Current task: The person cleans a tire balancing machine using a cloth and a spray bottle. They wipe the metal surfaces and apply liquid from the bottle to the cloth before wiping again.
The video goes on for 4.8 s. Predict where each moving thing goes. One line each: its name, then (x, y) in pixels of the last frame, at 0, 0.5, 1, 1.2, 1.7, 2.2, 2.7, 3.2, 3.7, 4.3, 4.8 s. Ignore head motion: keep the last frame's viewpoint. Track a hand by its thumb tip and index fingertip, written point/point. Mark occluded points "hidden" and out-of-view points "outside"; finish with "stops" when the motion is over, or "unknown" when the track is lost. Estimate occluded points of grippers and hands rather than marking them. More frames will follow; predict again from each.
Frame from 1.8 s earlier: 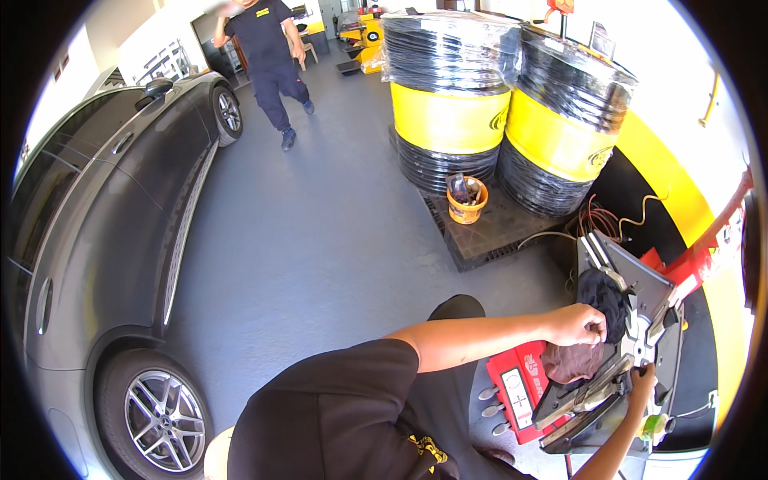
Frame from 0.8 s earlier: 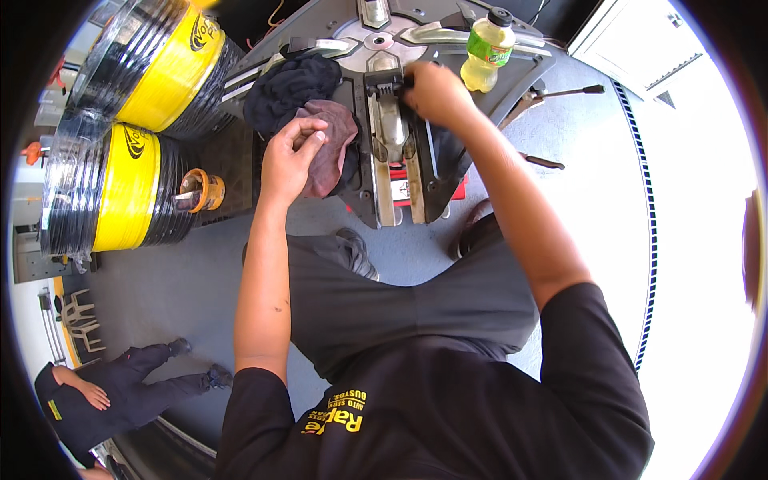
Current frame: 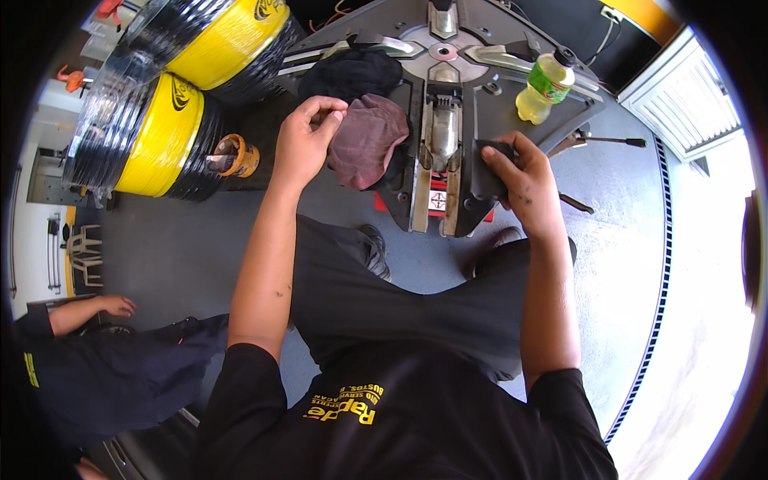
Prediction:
pinkish-brown rag: (367, 140) (384, 128) (418, 72) (412, 91) (461, 60) (456, 71) (434, 72) (426, 81) (395, 94) (416, 156) (438, 163)
gray sandpaper piece: (490, 168) (511, 195) (502, 229) (502, 231) (481, 238) (491, 258) (506, 265) (502, 272) (494, 303) (470, 318) (461, 311)
left hand: (341, 114)/(344, 107) (383, 151)/(378, 130) (413, 104)/(422, 84) (399, 130)/(408, 107) (429, 69)/(463, 67) (422, 75)/(456, 78) (433, 60)/(448, 69) (416, 75)/(439, 64) (401, 73)/(410, 69) (400, 156)/(409, 148) (433, 195)/(436, 172)
right hand: (485, 150)/(488, 153) (507, 174)/(507, 178) (497, 213)/(497, 211) (497, 216)/(497, 209) (474, 224)/(472, 215) (485, 244)/(483, 234) (500, 252)/(499, 243) (497, 259)/(494, 250) (490, 292)/(488, 279) (462, 307)/(462, 293) (454, 300)/(452, 285)

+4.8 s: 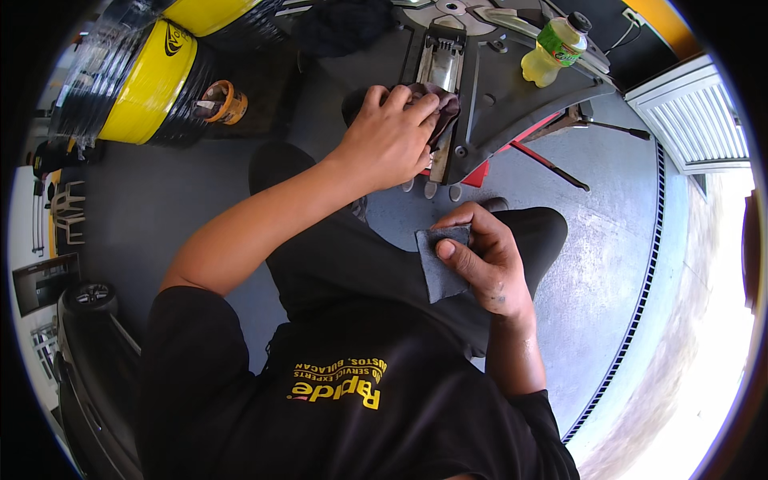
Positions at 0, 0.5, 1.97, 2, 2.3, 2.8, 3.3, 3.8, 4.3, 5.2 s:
pinkish-brown rag: (432, 108) (426, 95) (406, 183) (408, 162) (438, 113) (447, 127) (408, 130) (448, 146) (431, 81) (401, 23)
gray sandpaper piece: (442, 262) (465, 268) (481, 282) (482, 281) (477, 278) (465, 278) (497, 276) (508, 278) (531, 267) (509, 254)
left hand: (423, 141)/(428, 118) (417, 121)/(420, 98) (377, 189)/(403, 162) (372, 174)/(399, 146) (421, 146)/(448, 111) (435, 148)/(452, 115) (382, 156)/(404, 117) (427, 158)/(431, 119) (401, 105)/(420, 64) (379, 20)/(398, 18)
right hand: (435, 248)/(434, 232) (458, 255)/(457, 239) (477, 265)/(476, 249) (477, 266)/(476, 249) (473, 258)/(472, 244) (457, 260)/(457, 241) (497, 256)/(492, 241) (507, 258)/(501, 243) (532, 252)/(525, 239) (507, 239)/(501, 228)

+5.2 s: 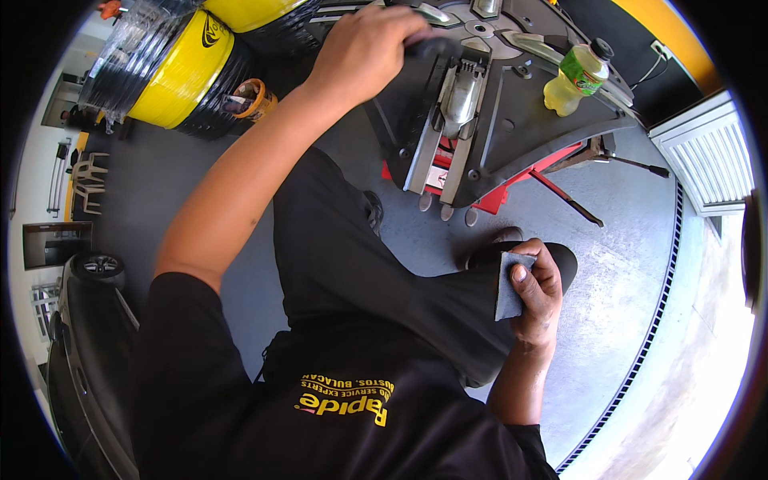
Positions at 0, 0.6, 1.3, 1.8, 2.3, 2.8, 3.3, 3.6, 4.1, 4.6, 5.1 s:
pinkish-brown rag: (426, 42) (459, 78) (389, 92) (414, 51) (411, 46) (485, 55) (492, 66) (506, 79) (495, 120) (513, 70) (494, 105)
gray sandpaper piece: (512, 284) (479, 265) (523, 101) hidden hidden hidden hidden hidden hidden hidden hidden
left hand: (405, 38)/(423, 37) (455, 55)/(450, 52) (378, 64)/(383, 68) (391, 29)/(411, 17) (391, 49)/(405, 28) (372, 45)/(394, 38) (350, 34)/(365, 30) (351, 34)/(368, 31) (348, 41)/(364, 38) (355, 46)/(372, 38) (358, 46)/(373, 39)
right hand: (511, 269)/(507, 258) (471, 240)/(472, 231) (520, 88)/(539, 76) (409, 26)/(444, 17) (416, 9)/outside (463, 27)/(471, 23) (472, 50)/(486, 51) (481, 59)/(494, 60) (451, 102)/(464, 82) (503, 52)/(508, 50) (472, 85)/(470, 64)

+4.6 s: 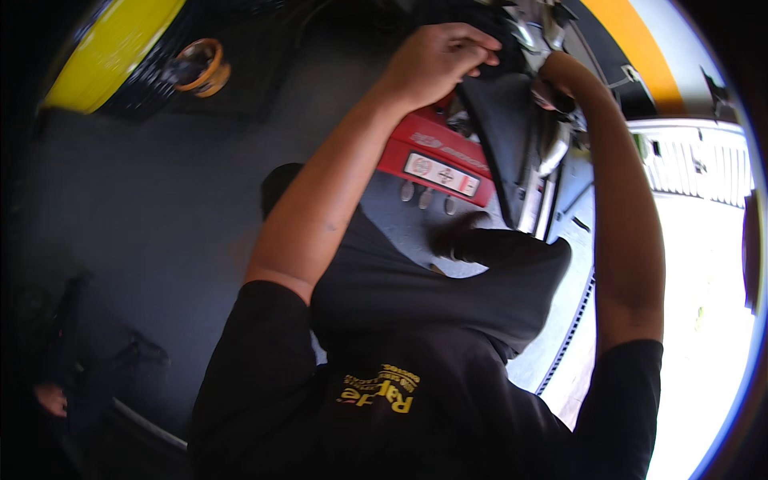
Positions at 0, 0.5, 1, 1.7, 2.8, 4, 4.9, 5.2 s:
pinkish-brown rag: (550, 96) (559, 143) (526, 99) (573, 150) (554, 200) (511, 196) (582, 258) (522, 241)
left hand: (485, 50)/(498, 47) (485, 51)/(498, 49) (465, 44)/(482, 40) (458, 45)/(471, 41) (586, 93)/(584, 89) (569, 91)/(563, 79) (593, 262)/(575, 210) (533, 240)/(520, 209)
right hand: (548, 78)/(548, 76) (545, 119)/(544, 96) (520, 93)/(522, 85) (594, 119)/(595, 104) (564, 174)/(561, 167) (516, 178)/(520, 172) (602, 239)/(588, 230) (598, 219)/(587, 198)

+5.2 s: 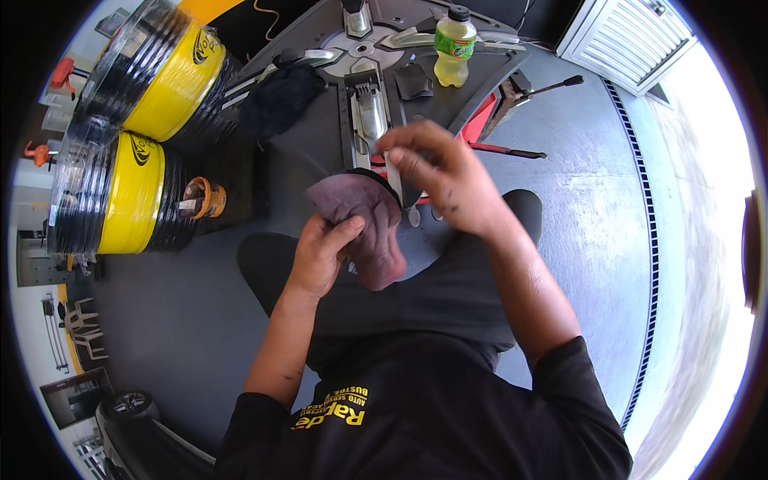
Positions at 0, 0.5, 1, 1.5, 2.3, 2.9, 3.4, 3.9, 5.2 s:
pinkish-brown rag: (364, 223) (300, 222) (278, 239) (357, 192) (444, 186) (478, 210) (503, 200) (546, 144) (564, 70)
black cloth: (281, 100) (281, 100) (281, 100) (281, 100) (326, 150) (310, 132) (392, 162) (420, 156) (420, 81)
gray sandpaper piece: (413, 82) (407, 77) (441, 146) (394, 279) (486, 250) (512, 272) (531, 265) (554, 198) (591, 104)
green-labeled bottle of yellow liquid: (454, 48) (454, 48) (454, 48) (454, 48) (454, 48) (454, 48) (454, 48) (454, 48) (532, 58)
left hand: (356, 218)/(359, 196) (295, 221)/(299, 192) (261, 234)/(299, 196) (345, 188)/(359, 159) (341, 182)/(351, 158) (329, 151)/(331, 119) (382, 171)/(384, 143) (429, 186)/(428, 152) (449, 93)/(442, 66)
right hand: (393, 155)/(385, 144) (407, 91)/(409, 74) (446, 148)/(432, 135) (347, 244)/(351, 190) (450, 200)/(445, 165) (486, 221)/(482, 188) (513, 214)/(508, 183) (555, 157)/(547, 121) (560, 42)/(564, 35)

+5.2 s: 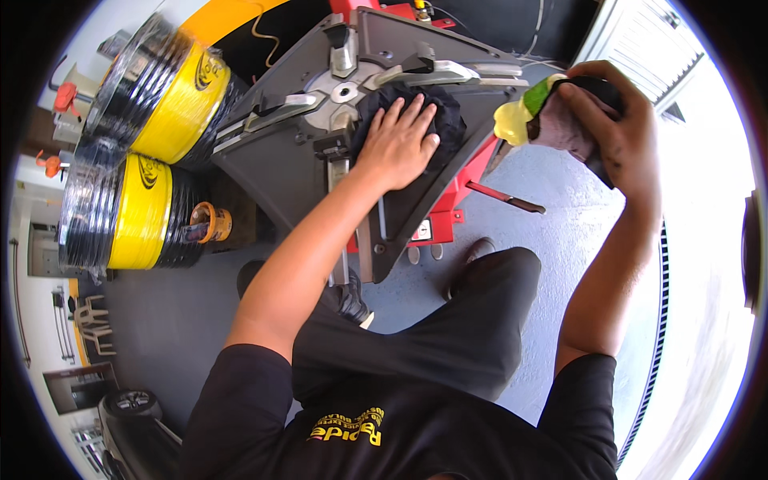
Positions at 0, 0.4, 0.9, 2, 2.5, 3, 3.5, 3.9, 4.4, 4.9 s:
pinkish-brown rag: (574, 126) (632, 187) (523, 221) (505, 294) (539, 264) (533, 266) (541, 248) (569, 237) (537, 249) (531, 274)
black cloth: (414, 124) (473, 125) (485, 107) (391, 222) (256, 232) (266, 92) (380, 106) (360, 106) (255, 134) (253, 133)
gray sandpaper piece: (602, 170) (642, 242) hidden hidden (557, 297) (548, 306) (553, 283) (612, 205) (586, 203) (589, 230)
green-labeled bottle of yellow liquid: (534, 110) (600, 155) (514, 199) (506, 264) (522, 235) (510, 229) (524, 217) (533, 188) (496, 195) (493, 216)
left hand: (445, 137)/(441, 104) (486, 146)/(494, 115) (492, 136)/(510, 105) (391, 272)/(400, 259) (244, 270)/(236, 221) (275, 103)/(269, 66) (363, 107)/(383, 99) (348, 103)/(370, 99) (244, 131)/(256, 113) (244, 124)/(256, 106)
right hand: (570, 90)/(577, 78) (644, 151)/(644, 145) (533, 204)/(546, 199) (515, 276)/(530, 262) (543, 239)/(550, 222) (540, 234)/(554, 214) (549, 223)/(561, 207) (576, 193)/(589, 174) (540, 200)/(559, 166) (535, 224)/(558, 189)

